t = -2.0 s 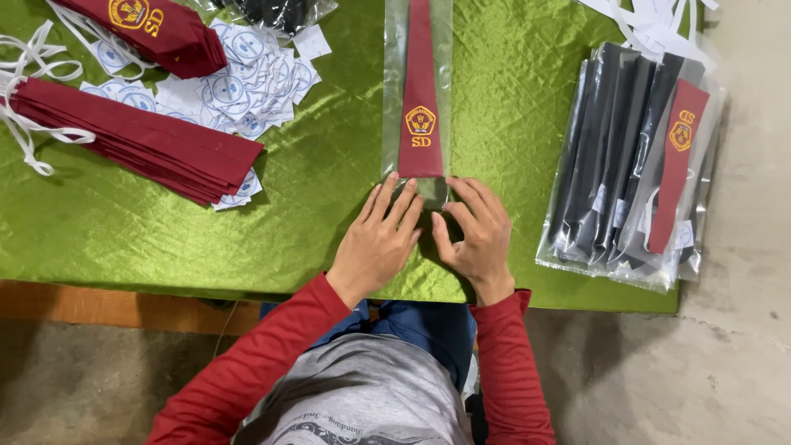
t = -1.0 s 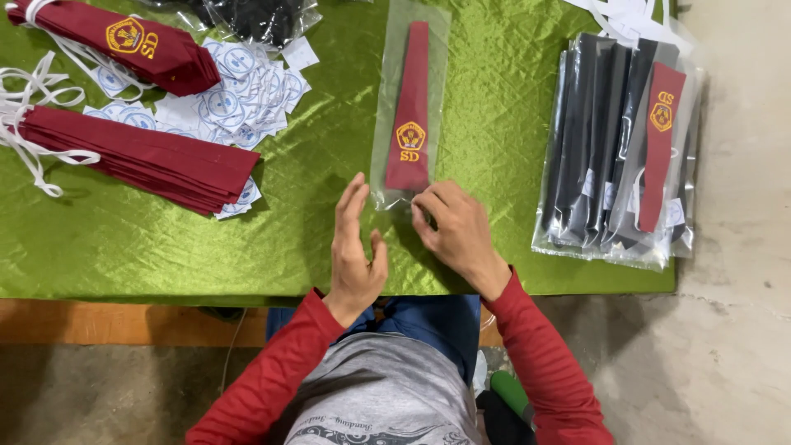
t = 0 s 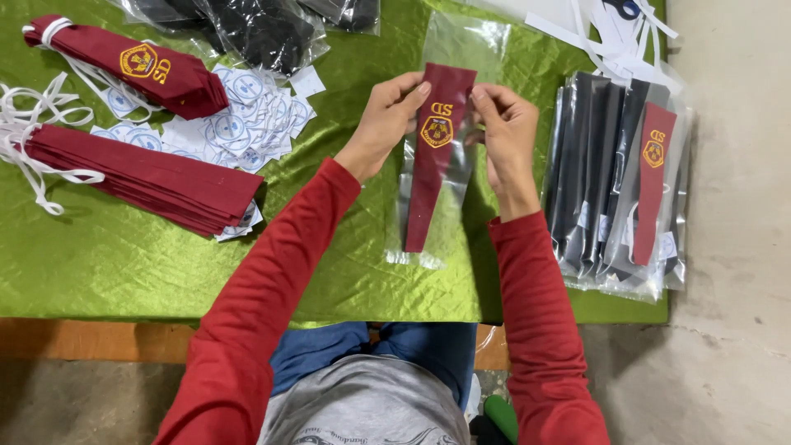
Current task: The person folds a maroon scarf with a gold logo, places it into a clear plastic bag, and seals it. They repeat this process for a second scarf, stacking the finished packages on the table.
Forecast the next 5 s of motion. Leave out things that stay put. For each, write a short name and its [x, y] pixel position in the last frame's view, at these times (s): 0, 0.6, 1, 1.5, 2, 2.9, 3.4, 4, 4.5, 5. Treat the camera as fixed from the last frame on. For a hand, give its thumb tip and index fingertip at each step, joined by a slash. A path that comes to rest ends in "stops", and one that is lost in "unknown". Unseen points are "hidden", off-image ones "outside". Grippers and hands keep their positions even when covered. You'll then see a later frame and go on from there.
maroon SD scarf in clear plastic bag: [436, 148] [432, 154] [604, 159] [670, 196] [662, 197] [659, 198] stops
left hand: [428, 85]/[444, 82] [379, 64]/[419, 66] [542, 288]/[531, 289] [389, 365]/[399, 353] [371, 356]/[380, 345] [375, 361]/[384, 350] [376, 358]/[384, 347] [335, 350]/[347, 342] [68, 159]/[24, 155] [228, 213]/[189, 183]
right hand: [475, 94]/[471, 90] [456, 111]/[464, 90] [686, 94]/[707, 86] [715, 153]/[721, 148] [697, 151]/[707, 151] [620, 245]/[683, 210] [620, 246]/[687, 212] [470, 298]/[474, 303] [445, 280]/[454, 290] [449, 275]/[458, 286]

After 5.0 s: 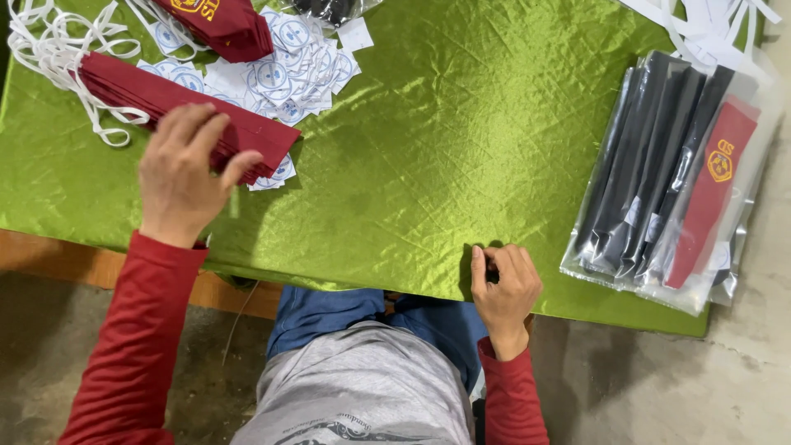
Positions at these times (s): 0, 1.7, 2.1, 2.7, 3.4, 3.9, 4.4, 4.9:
maroon SD scarf with white loop: hidden hidden hidden [456, 81] [545, 154] [710, 111] [537, 87] [517, 112]
right hand: [477, 247]/[484, 259] [477, 248]/[484, 258] [469, 260]/[488, 231] [450, 278]/[434, 273] [691, 177]/[698, 170] [535, 212]/[533, 135] [581, 150]/[582, 132] [570, 165]/[584, 127]

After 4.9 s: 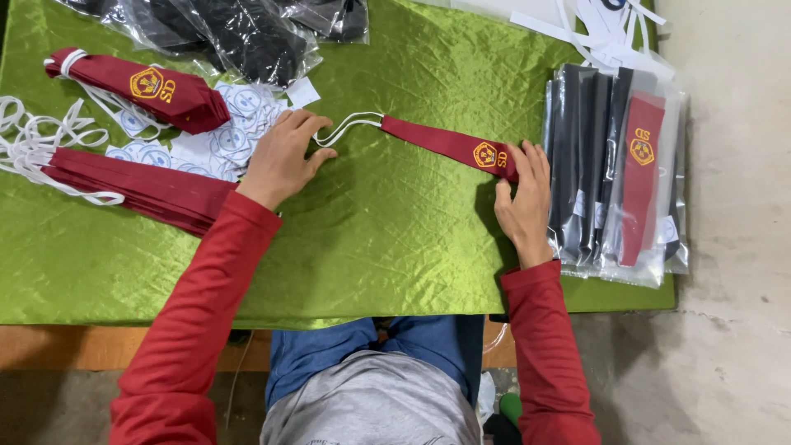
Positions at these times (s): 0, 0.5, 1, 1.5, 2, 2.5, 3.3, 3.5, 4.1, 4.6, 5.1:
maroon SD scarf with white loop: [447, 143] [429, 157] [420, 156] [421, 155] [415, 149] [412, 152] [415, 142] [416, 145] [418, 140] [421, 134] [417, 156]
left hand: [328, 152]/[327, 126] [267, 115]/[243, 92] [252, 119]/[247, 105] [272, 129]/[258, 103] [243, 111]/[238, 106] [244, 109]/[242, 103] [248, 113]/[242, 80] [245, 113]/[245, 92] [246, 108]/[247, 99] [236, 101]/[237, 90] [255, 103]/[246, 88]
right hand: [506, 181]/[511, 146] [499, 153]/[510, 134] [501, 147]/[509, 143] [501, 146]/[507, 143] [500, 145]/[507, 143] [480, 152]/[490, 146] [486, 161]/[494, 166] [489, 152]/[492, 152] [486, 151]/[499, 133] [496, 150]/[502, 152] [516, 164]/[495, 157]

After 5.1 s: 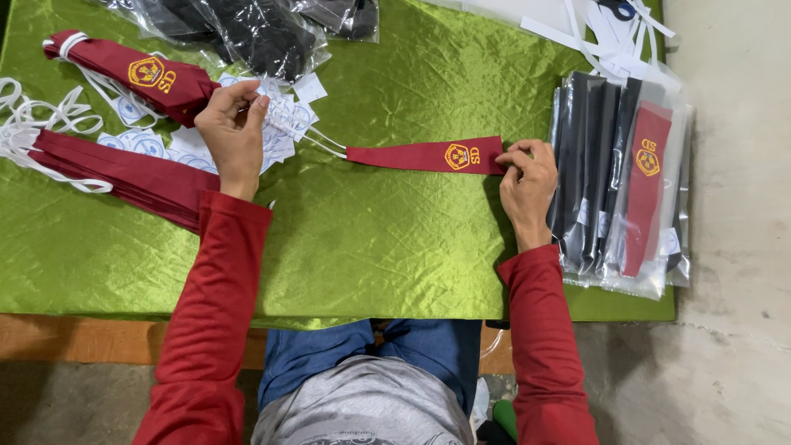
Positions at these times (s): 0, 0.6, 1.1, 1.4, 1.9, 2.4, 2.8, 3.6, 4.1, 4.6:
maroon SD scarf with white loop: [424, 156] [428, 143] [427, 143] [430, 141] [513, 107] [429, 169] [428, 161] [428, 161] [428, 171] [422, 164]
left hand: [266, 96]/[258, 80] [255, 100]/[252, 84] [261, 97]/[265, 86] [260, 92]/[263, 82] [312, 23]/outside [364, 58]/[376, 20] [408, 152]/[404, 128] [387, 135]/[394, 121] [392, 108]/[399, 96] [407, 93]/[414, 89]
right hand: [521, 168]/[500, 160] [514, 157]/[504, 150] [491, 153]/[507, 137] [505, 148]/[508, 148] [618, 135]/[626, 133] [408, 252]/[407, 248] [475, 146]/[468, 138] [501, 126]/[499, 119] [413, 117]/[431, 110] [424, 100]/[422, 100]

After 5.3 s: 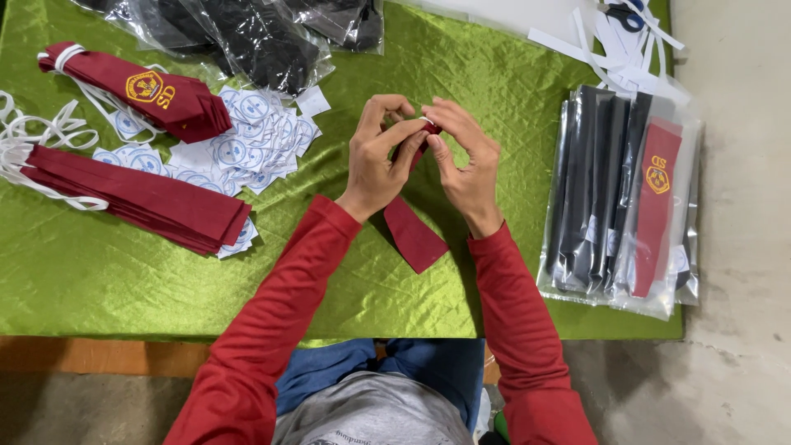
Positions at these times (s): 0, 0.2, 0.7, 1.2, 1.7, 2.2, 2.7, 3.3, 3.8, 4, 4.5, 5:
maroon SD scarf with white loop: [404, 210] [400, 209] [406, 212] [406, 208] [408, 198] [431, 186] [435, 202] [427, 198] stops
left hand: [423, 128]/[423, 127] [423, 129]/[432, 127] [425, 136]/[432, 116] [436, 141]/[443, 125] [440, 150]/[442, 160] [436, 198]/[440, 208] [440, 221]/[446, 214] [411, 185]/[410, 177] [418, 189]/[426, 171] [424, 200]/[427, 174] [425, 224]/[437, 189] [424, 220]/[432, 183]
right hand: [428, 133]/[424, 112] [432, 131]/[431, 115] [435, 129]/[445, 106] [439, 125]/[440, 123] [444, 120]/[440, 116] [460, 101]/[454, 107] [449, 112]/[449, 113] [444, 117]/[441, 119] [440, 122]/[446, 112] [444, 120]/[447, 118] [441, 118]/[459, 125] [440, 114]/[460, 123]

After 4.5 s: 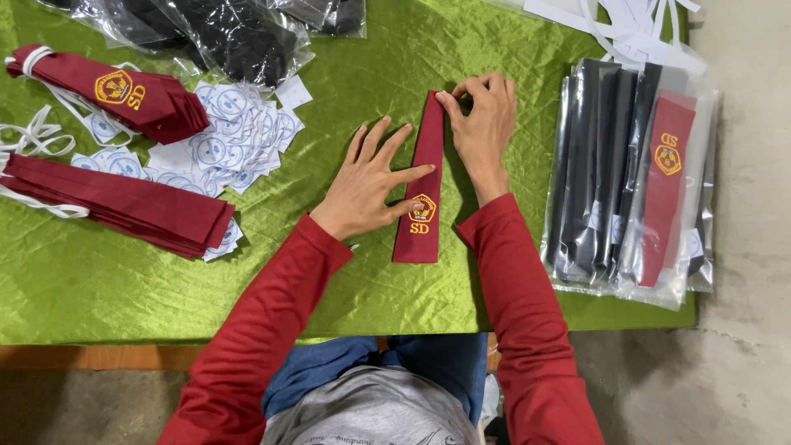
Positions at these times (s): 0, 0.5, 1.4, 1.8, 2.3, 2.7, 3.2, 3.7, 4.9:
empty clear plastic bag: hidden hidden hidden hidden outside outside outside outside [423, 12]
left hand: [424, 204]/[434, 167] [422, 200]/[430, 161] [321, 105]/[310, 87] [322, 79]/[325, 70] [323, 83]/[330, 73] [321, 80]/[329, 73] [325, 82]/[334, 74] [376, 48]/[372, 31] [424, 53]/[401, 19]
right hand: [437, 91]/[456, 98] [436, 88]/[457, 97] [513, 63]/[503, 77] [527, 18]/outside outside/[515, 12] outside outside outside [443, 50]/[450, 60]

